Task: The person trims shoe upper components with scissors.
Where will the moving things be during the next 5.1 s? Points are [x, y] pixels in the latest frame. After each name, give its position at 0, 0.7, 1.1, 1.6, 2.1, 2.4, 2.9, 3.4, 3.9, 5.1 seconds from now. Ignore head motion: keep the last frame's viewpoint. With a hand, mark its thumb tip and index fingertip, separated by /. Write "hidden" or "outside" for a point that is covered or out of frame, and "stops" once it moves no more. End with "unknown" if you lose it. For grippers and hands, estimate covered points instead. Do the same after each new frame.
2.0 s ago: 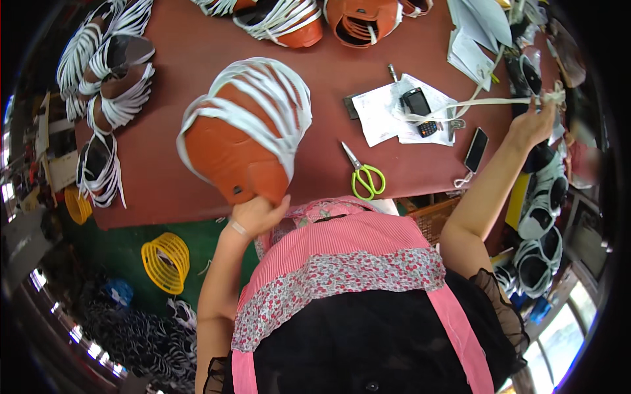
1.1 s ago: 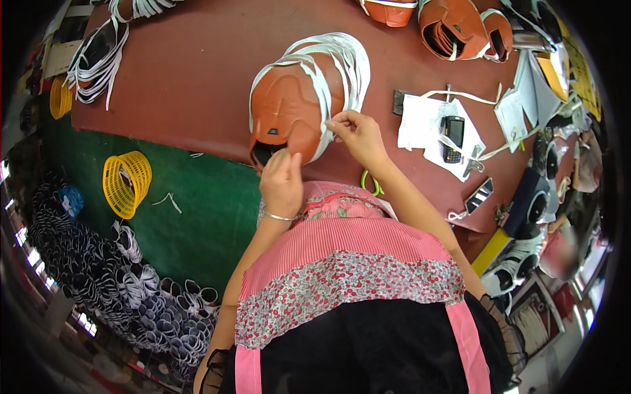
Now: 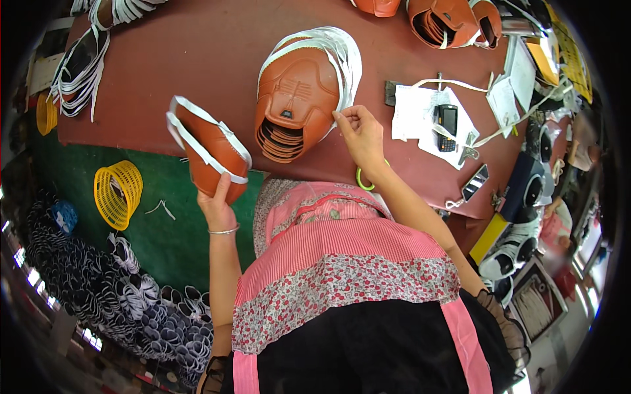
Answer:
green-handled scissors: [363, 178] [363, 178] [363, 178] [363, 178] [363, 178] [363, 178] [363, 178] [363, 178] [363, 178] [376, 159]
gray rubber cleaning block: [390, 93] [390, 93] [390, 93] [390, 93] [390, 93] [388, 92] [303, 81] [298, 71] [329, 92] [379, 83]
stack of orange shoe uppers: [306, 94] [317, 69] [317, 69] [317, 69] [303, 76] [310, 78] [310, 90] [307, 89] [312, 87] [317, 95]
orange shoe upper: [210, 150] [208, 32] stops
small stack of orange shoe uppers: hidden [253, 141] [255, 132] [262, 125] [140, 124] [155, 101] stops
left hand: [224, 171]/[209, 159] [269, 172]/[265, 159] [275, 177]/[266, 163] [283, 179]/[270, 159] [181, 140]/[164, 135] [242, 119]/[237, 116] [328, 144]/[315, 138] [326, 132]/[317, 130] [330, 137]/[325, 133] [305, 124]/[305, 120]
right hand: [335, 116]/[344, 118] [315, 126]/[318, 127] [308, 135]/[313, 133] [304, 130]/[306, 126] [342, 98]/[346, 98] [393, 93]/[393, 80] [307, 80]/[315, 73] [302, 73]/[306, 67] [322, 94]/[335, 91] [365, 173]/[379, 167]

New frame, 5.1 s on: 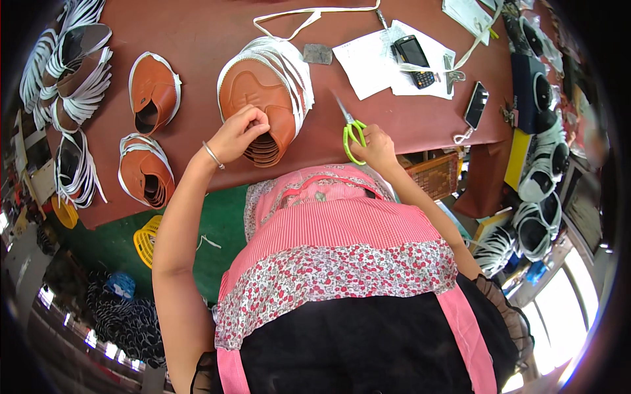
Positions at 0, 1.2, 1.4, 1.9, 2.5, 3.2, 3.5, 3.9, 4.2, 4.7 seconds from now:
green-handled scissors: [352, 128] [322, 148] [318, 147] [341, 129] [357, 121] stops
stack of orange shoe uppers: [263, 98] [261, 96] [263, 95] [263, 98] [262, 96] [265, 93] [266, 94] [267, 91] stops
orange shoe upper: hidden hidden hidden hidden [221, 148] [142, 199] [135, 180] hidden hidden hidden
few nested orange shoe uppers: hidden hidden hidden hidden hidden hidden hidden [223, 151] [240, 130] [215, 134]
left hand: [265, 129]/[263, 126] [268, 131]/[266, 124] [269, 128]/[265, 124] [248, 113]/[247, 125] [229, 175]/[232, 164] [188, 194]/[167, 194] [167, 167]/[160, 172] [240, 182]/[242, 167] [270, 171]/[263, 154] [229, 165]/[226, 150]
right hand: [354, 144]/[366, 132] [329, 158]/[337, 139] [327, 156]/[332, 139] [340, 144]/[351, 132] [307, 113]/[314, 107] [314, 95]/[318, 88] [304, 96]/[311, 96] [318, 94]/[318, 93] [309, 101]/[312, 93] [315, 93]/[315, 90]

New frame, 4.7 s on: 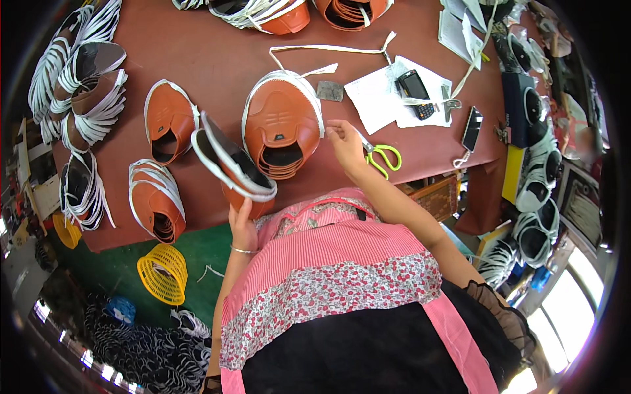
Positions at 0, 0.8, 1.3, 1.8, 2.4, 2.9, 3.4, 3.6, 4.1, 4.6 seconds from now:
white tying strip: [321, 47] [321, 47] [321, 47] [321, 47] [335, 52] [350, 104] [291, 137] [275, 138] [263, 113] [204, 156]
stack of orange shoe uppers: [282, 122] [277, 121] [265, 135] [243, 130] [231, 87] [239, 102] [239, 102] [239, 102] [239, 102] [222, 145]
small stack of orange shoe uppers: [157, 200] [157, 200] [157, 200] [157, 200] [157, 200] [149, 197] [215, 215] [290, 175] [297, 151] [297, 151]
few nested orange shoe uppers: [235, 167] [238, 172] [246, 160] hidden hidden hidden hidden hidden hidden hidden
left hand: [250, 198]/[245, 183] [251, 199]/[244, 189] [265, 196]/[258, 184] [264, 183]/[256, 177] [180, 117]/[198, 106] [188, 213]/[169, 216] [197, 252]/[200, 214] [241, 201]/[266, 179] [203, 173]/[212, 164] [196, 184]/[219, 168]
right hand: [327, 129]/[326, 125] [305, 140]/[305, 140] [291, 147]/[288, 145] [332, 130]/[328, 132] [304, 87]/[305, 81] [332, 108]/[324, 107] [280, 188]/[272, 186] [279, 199]/[273, 195] [243, 96]/[239, 105] [227, 181]/[230, 188]

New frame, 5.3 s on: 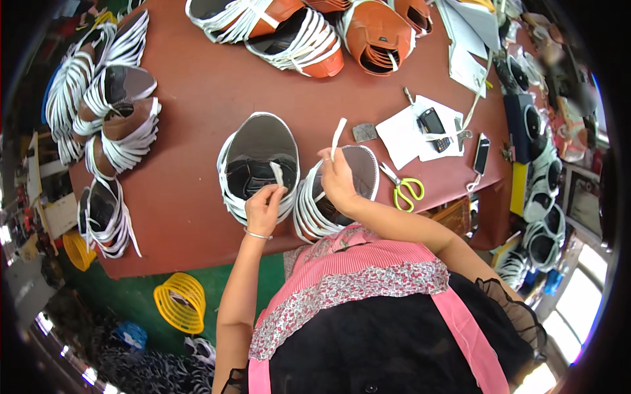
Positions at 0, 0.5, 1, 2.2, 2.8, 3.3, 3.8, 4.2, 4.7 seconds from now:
pen: [409, 97] [409, 97] [409, 97] [409, 97] [409, 97] [409, 97] [398, 95] [427, 111] [417, 120]
white tying strip: [335, 143] [307, 177] [288, 191] [294, 195] [298, 187] [300, 193] [294, 190] stops
left hand: [281, 192]/[282, 193] [285, 192]/[280, 196] [284, 193]/[290, 190] [290, 208]/[286, 205] [291, 190]/[293, 185] [282, 182]/[281, 179] [293, 180]/[285, 177] [288, 181]/[281, 180] [288, 181]/[281, 180]
right hand: [322, 157]/[319, 157] [295, 185]/[294, 195] [297, 200]/[290, 193] [301, 194]/[296, 193] [303, 198]/[297, 192] [341, 184]/[338, 180] [405, 105]/[408, 103] [415, 110]/[405, 110] [402, 127]/[402, 124]

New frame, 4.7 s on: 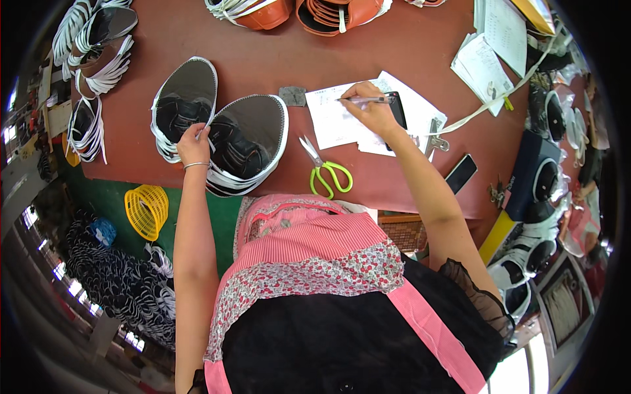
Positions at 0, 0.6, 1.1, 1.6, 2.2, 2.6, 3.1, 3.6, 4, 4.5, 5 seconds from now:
pen: [367, 99] [349, 100] [359, 103] [346, 122] [339, 137] [334, 113] hidden hidden hidden hidden hidden
white tying strip: [206, 133] [202, 137] [197, 143] [197, 143] [197, 143] hidden hidden hidden hidden hidden hidden
stack of orange shoe uppers: [184, 106] [180, 110] [181, 119] [181, 119] [180, 113] [171, 107] [59, 125] [69, 121] stops
small stack of orange shoe uppers: [246, 144] [244, 145] [243, 146] [246, 143] [239, 146] [228, 141] [92, 131] [87, 134] stops
stack of orange shoe uppers: [249, 12] [249, 12] [249, 12] [249, 12] [249, 12] [249, 12] [249, 12] outside outside [134, 94] [155, 84]
white tying strip: hidden hidden hidden hidden hidden hidden [257, 6] [252, 12] [203, 24] [129, 128] [228, 79]
left hand: [207, 127]/[203, 125] [203, 129]/[198, 125] [218, 187]/[196, 185] [224, 167]/[203, 166] [183, 138]/[159, 148] [188, 149]/[178, 122] [69, 150]/[65, 136] [99, 121]/[98, 117] [213, 85]/[229, 78] [168, 122]/[173, 114] [170, 135]/[162, 120]
right hand: [345, 102]/[349, 99] [333, 103]/[335, 99] [349, 86]/[345, 80] [336, 104]/[330, 98] [329, 122]/[325, 114] [341, 102]/[335, 86] [295, 54]/[291, 35] [240, 15]/[256, 3] [185, 43]/[197, 43] [122, 138]/[129, 139] [288, 65]/[270, 75]

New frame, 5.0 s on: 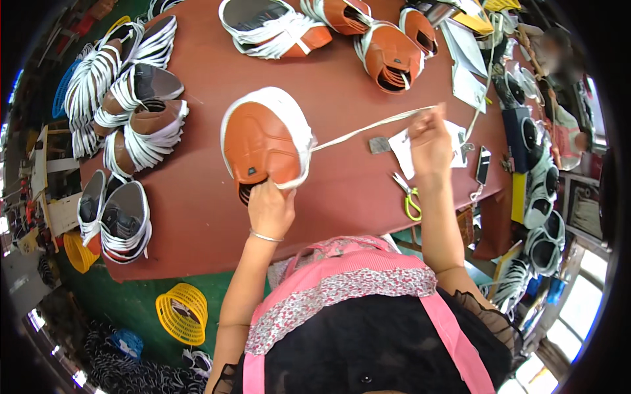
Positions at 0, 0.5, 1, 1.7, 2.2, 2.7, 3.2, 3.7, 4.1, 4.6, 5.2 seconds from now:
gray rubber cleaning block: [380, 145] [380, 145] [380, 145] [380, 145] [324, 154] [330, 114] [311, 152] [362, 120] stops
stack of orange shoe uppers: [266, 140] [312, 184] [310, 184] [316, 185] [313, 183] [313, 180] [317, 184] [319, 179] [321, 170] [318, 172] [313, 175]
white tying strip: [375, 125] [449, 168] [403, 186] [405, 190] [386, 167] [368, 146] [381, 168] [392, 190] [371, 198] [388, 195] [392, 195]
orange shoe upper: hidden hidden [289, 246] [236, 162] stops
few nested orange shoe uppers: hidden hidden hidden hidden hidden hidden hidden hidden [314, 192] [294, 215] [295, 220]
left hand: [292, 193]/[282, 177] [342, 219]/[328, 213] [317, 254]/[307, 247] [340, 225]/[323, 227] [345, 215]/[332, 183] [343, 215]/[331, 183] [340, 214]/[331, 182] [323, 225]/[315, 224] [317, 225]/[309, 225] [314, 244]/[303, 236] [321, 244]/[310, 236]
right hand: [450, 108]/[443, 114] [466, 143]/[462, 154] [344, 180]/[345, 182] [351, 189]/[352, 189] [329, 160]/[332, 151] [323, 129]/[325, 121] [314, 156]/[319, 147] [358, 152]/[364, 152] [343, 172]/[347, 175] [335, 188]/[335, 189] [336, 186]/[339, 188]

